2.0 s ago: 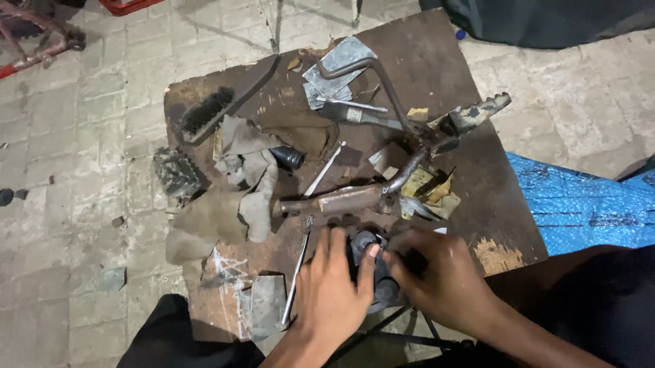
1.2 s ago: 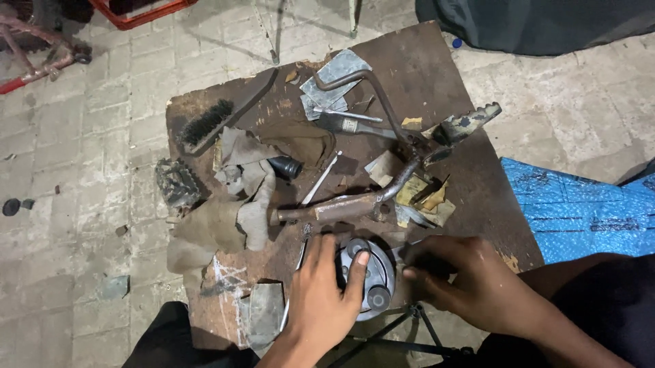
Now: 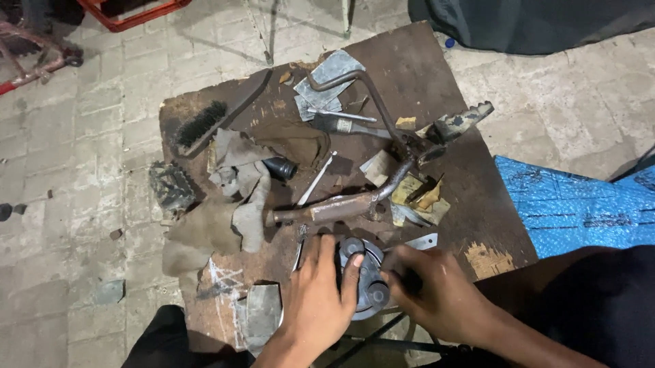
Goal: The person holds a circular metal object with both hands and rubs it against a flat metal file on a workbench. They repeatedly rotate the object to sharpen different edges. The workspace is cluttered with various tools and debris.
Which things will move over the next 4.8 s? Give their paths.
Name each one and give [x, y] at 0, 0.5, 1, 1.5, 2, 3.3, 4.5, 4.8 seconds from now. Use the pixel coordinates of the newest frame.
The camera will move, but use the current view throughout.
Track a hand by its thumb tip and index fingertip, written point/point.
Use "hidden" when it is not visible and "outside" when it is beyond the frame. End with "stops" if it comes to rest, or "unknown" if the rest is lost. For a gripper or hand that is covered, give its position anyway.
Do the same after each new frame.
small dark folded sandpaper: [391, 263] [385, 253] [386, 254] [385, 251] [390, 259] stops
right hand: [381, 278]/[386, 283] [379, 267]/[383, 270] [381, 273]/[393, 275] [380, 267]/[395, 274] [389, 274]/[391, 281] [391, 281]/[393, 288] [390, 277]/[394, 280] [385, 276]/[390, 279]

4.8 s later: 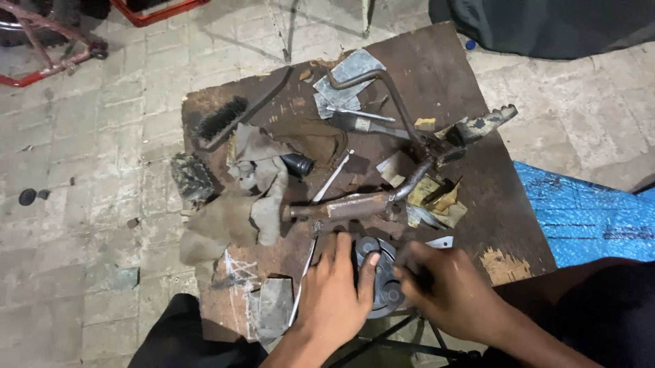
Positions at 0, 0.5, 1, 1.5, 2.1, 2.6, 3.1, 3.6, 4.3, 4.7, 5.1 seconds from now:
small dark folded sandpaper: [403, 260] [408, 267] [413, 256] [416, 254] [415, 274] [408, 292] hidden hidden hidden hidden hidden
left hand: [374, 254]/[352, 242] [374, 255]/[351, 241] [366, 257]/[341, 243] [354, 262]/[322, 251] [382, 285]/[385, 241] [387, 274]/[383, 243] [387, 272]/[380, 244] [386, 271]/[377, 241] [383, 258]/[360, 238] [378, 258]/[350, 235] [377, 256]/[347, 233]
right hand: [399, 275]/[403, 278] [400, 282]/[406, 290] [406, 274]/[410, 271] [412, 270]/[414, 272] [404, 287]/[411, 287] [394, 313]/[397, 311] [401, 299]/[402, 297] [400, 291]/[404, 289] [392, 308]/[397, 302] [403, 291]/[408, 282] [397, 299]/[401, 297]

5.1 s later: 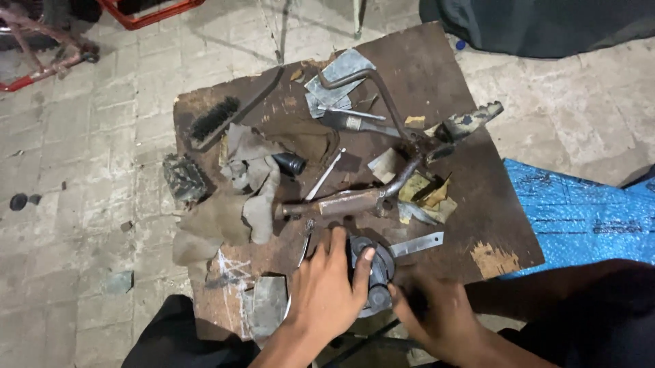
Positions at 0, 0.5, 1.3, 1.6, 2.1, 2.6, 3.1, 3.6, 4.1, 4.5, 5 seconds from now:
small dark folded sandpaper: hidden hidden hidden hidden hidden hidden [405, 255] [398, 274] stops
right hand: [390, 293]/[394, 291] [393, 283]/[395, 271] [389, 277]/[391, 275] [392, 275]/[405, 278] [389, 294]/[391, 286] [411, 265]/[410, 255] [401, 270]/[403, 274] [387, 290]/[389, 287] [390, 292]/[392, 289] stops

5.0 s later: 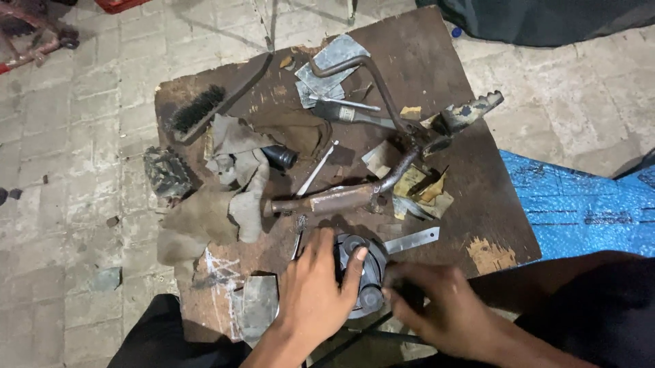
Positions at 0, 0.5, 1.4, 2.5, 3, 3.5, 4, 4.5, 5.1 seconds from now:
small dark folded sandpaper: [391, 277] [389, 276] hidden [391, 248] [402, 249] [394, 235] [399, 243] [391, 232] [391, 236]
left hand: [362, 250]/[334, 236] [361, 249]/[333, 233] [361, 249]/[331, 234] [368, 256]/[353, 234] [368, 255]/[342, 232] [363, 252]/[340, 240] stops
right hand: [382, 297]/[381, 290] [380, 294]/[388, 300] [386, 288]/[389, 273] [379, 262]/[384, 264] [385, 263]/[396, 276] [375, 250]/[382, 255] [385, 256]/[403, 271] [376, 243]/[383, 253] [376, 253]/[380, 256]

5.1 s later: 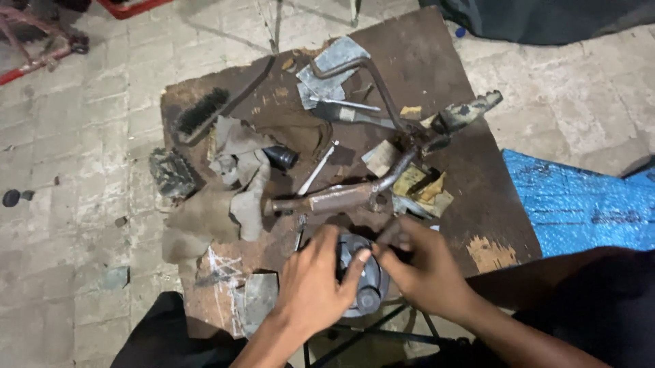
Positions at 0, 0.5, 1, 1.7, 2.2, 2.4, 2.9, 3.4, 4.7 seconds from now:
small dark folded sandpaper: [388, 234] [402, 250] [427, 240] [393, 249] [389, 259] [388, 258] [389, 256] [389, 252] [391, 240]
left hand: [365, 251]/[343, 240] [372, 258]/[343, 228] [366, 268]/[351, 237] [365, 261]/[371, 239] [371, 257]/[374, 248] [369, 255]/[374, 246] [370, 254]/[375, 245] [371, 255]/[372, 241] [360, 246]/[363, 243]
right hand: [374, 251]/[377, 254] [388, 267]/[394, 272] [417, 257]/[417, 250] [409, 272]/[390, 260] [408, 284]/[389, 272] [401, 287]/[387, 270] [401, 284]/[389, 262] [407, 283]/[390, 262] [379, 252]/[389, 261]

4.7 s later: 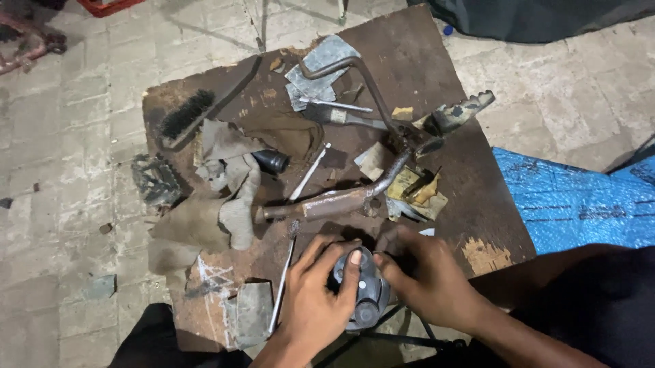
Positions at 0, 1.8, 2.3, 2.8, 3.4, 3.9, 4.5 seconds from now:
right hand: [375, 258]/[385, 267] [384, 250]/[383, 254] [383, 252]/[376, 250] [384, 250]/[374, 233] [384, 261]/[398, 222] [378, 261]/[387, 270] [375, 260]/[378, 263]

